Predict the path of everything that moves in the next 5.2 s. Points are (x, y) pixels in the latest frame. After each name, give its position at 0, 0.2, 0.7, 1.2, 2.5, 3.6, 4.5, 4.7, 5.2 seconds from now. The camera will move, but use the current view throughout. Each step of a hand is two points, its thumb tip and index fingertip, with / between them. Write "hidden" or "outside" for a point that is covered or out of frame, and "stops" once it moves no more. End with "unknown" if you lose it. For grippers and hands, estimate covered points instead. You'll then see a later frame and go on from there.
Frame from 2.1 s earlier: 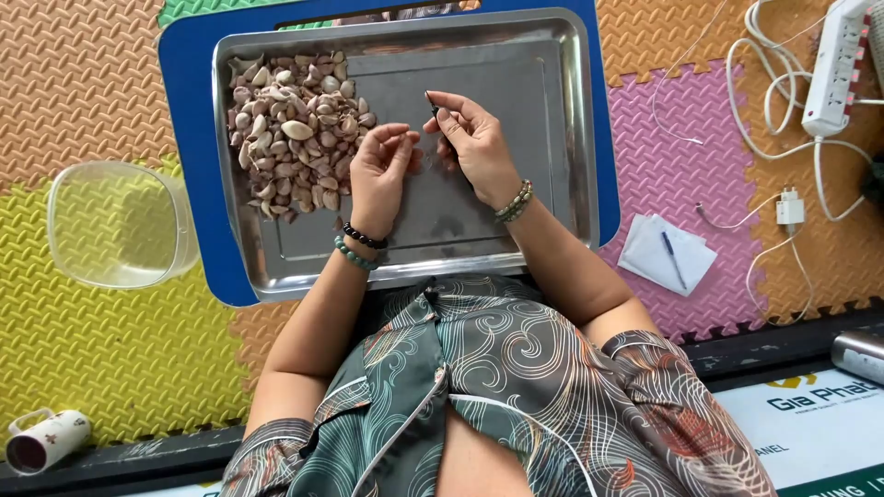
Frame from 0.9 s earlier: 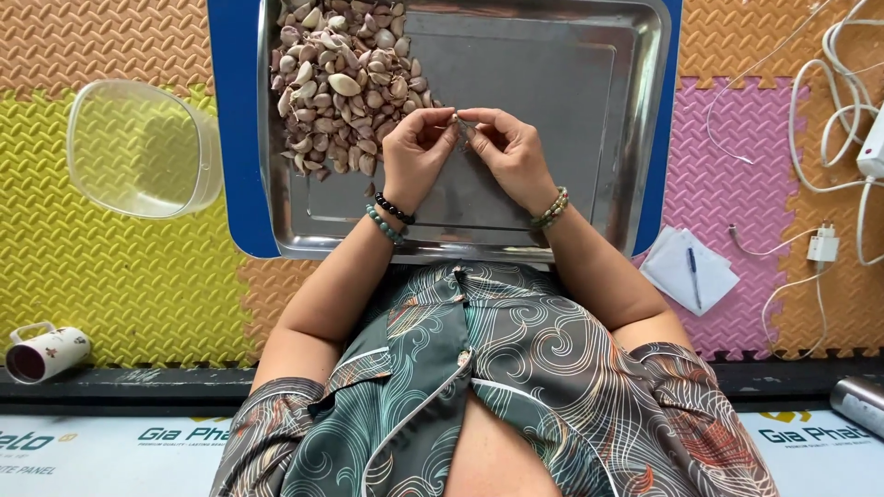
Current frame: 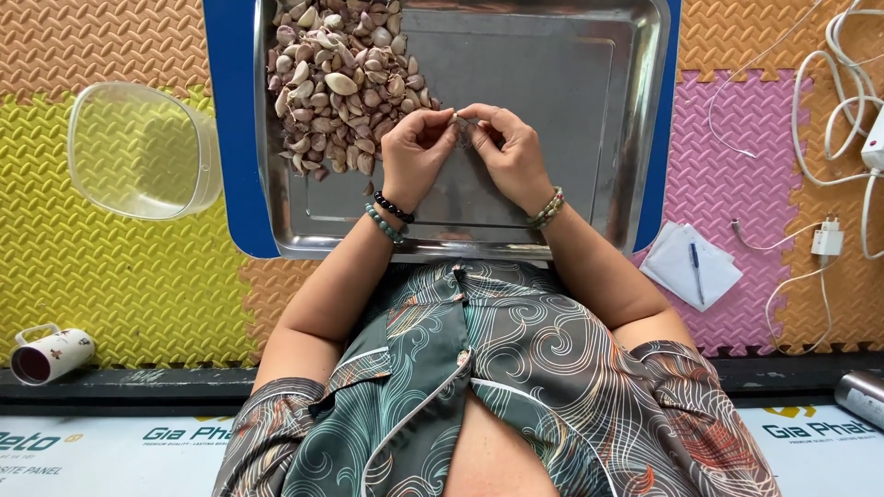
small black-handled knife: (472, 130) (473, 128) (495, 151) (496, 153) (486, 118) hidden hidden hidden hidden
clear plastic container: (144, 150) (144, 150) (144, 150) (144, 152) (189, 185) stops
garlic clove: (456, 119) (456, 117) (441, 106) hidden hidden (471, 113) stops
left hand: (457, 124)/(453, 111) (459, 122)/(454, 111) (443, 115)/(441, 102) (123, 107)/(133, 115) (318, 103)/(315, 91) (467, 121)/(465, 108) stops
right hand: (472, 126)/(462, 113) (474, 125)/(466, 114) (483, 116)/(472, 106) (481, 117)/(468, 108) (482, 115)/(479, 104) (484, 119)/(473, 109) (483, 115)/(475, 105) (481, 116)/(472, 107) (482, 119)/(473, 113)

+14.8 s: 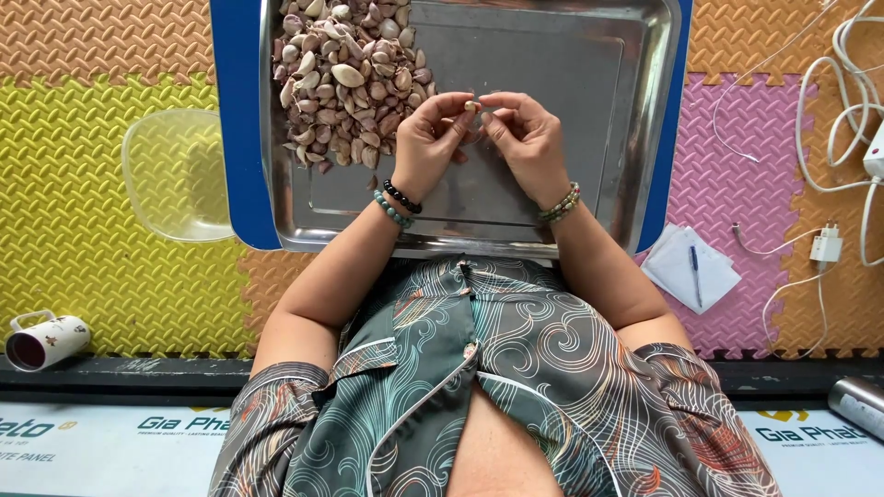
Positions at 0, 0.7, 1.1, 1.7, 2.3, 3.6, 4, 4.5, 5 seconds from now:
garlic clove: (471, 106) (476, 111) (474, 111) (477, 111) (462, 101) (478, 107) (471, 108) (162, 73) hidden
left hand: (472, 115)/(473, 100) (475, 117)/(477, 103) (474, 118)/(475, 105) (474, 114)/(476, 104) (457, 106)/(460, 92) (468, 114)/(478, 99) (473, 116)/(469, 85) (175, 83)/(144, 53) (214, 116)/(222, 110)
right hand: (484, 119)/(482, 102) (489, 111)/(479, 102) (484, 113)/(476, 104) (492, 108)/(484, 104) (502, 104)/(495, 82) (494, 108)/(490, 102) (504, 101)/(499, 95) (502, 99)/(506, 88) (470, 128)/(466, 113)

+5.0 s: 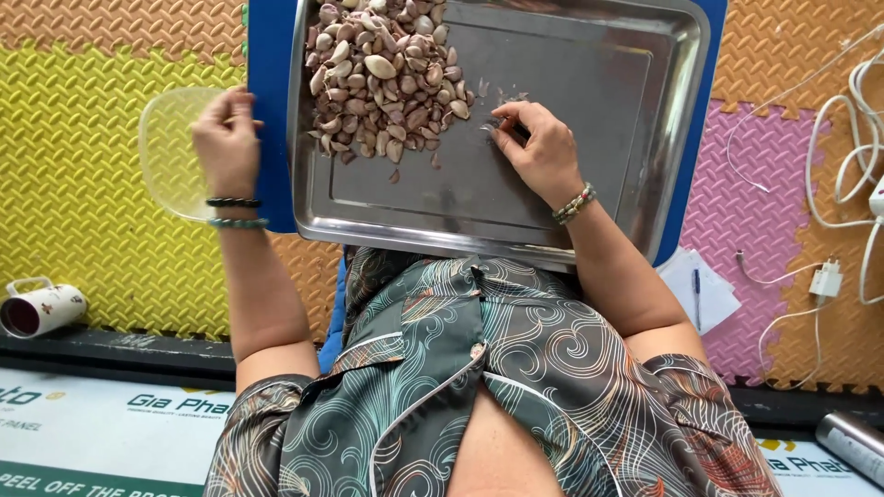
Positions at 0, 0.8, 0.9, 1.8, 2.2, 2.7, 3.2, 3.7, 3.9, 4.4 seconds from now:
small black-handled knife: (517, 131) (508, 164) (512, 163) hidden hidden hidden hidden hidden hidden hidden
garlic clove: (437, 162) (449, 162) (455, 160) (499, 98) stops
left hand: (243, 96)/(251, 91) (283, 119)/(266, 86) (288, 117)/(255, 79) (491, 103)/(497, 89) (492, 109)/(497, 95) (497, 114)/(499, 98) (498, 112)/(498, 94) (500, 109)/(497, 99) (500, 114)/(496, 102) (493, 109)/(493, 96)
right hand: (497, 132)/(496, 117) (450, 169)/(451, 157) (462, 170)/(457, 154) (543, 93)/(530, 76) (514, 111)/(508, 97) (509, 117)/(505, 103) (512, 108)/(502, 99) (514, 104)/(507, 101) (513, 105)/(505, 101) (515, 106)/(509, 93)

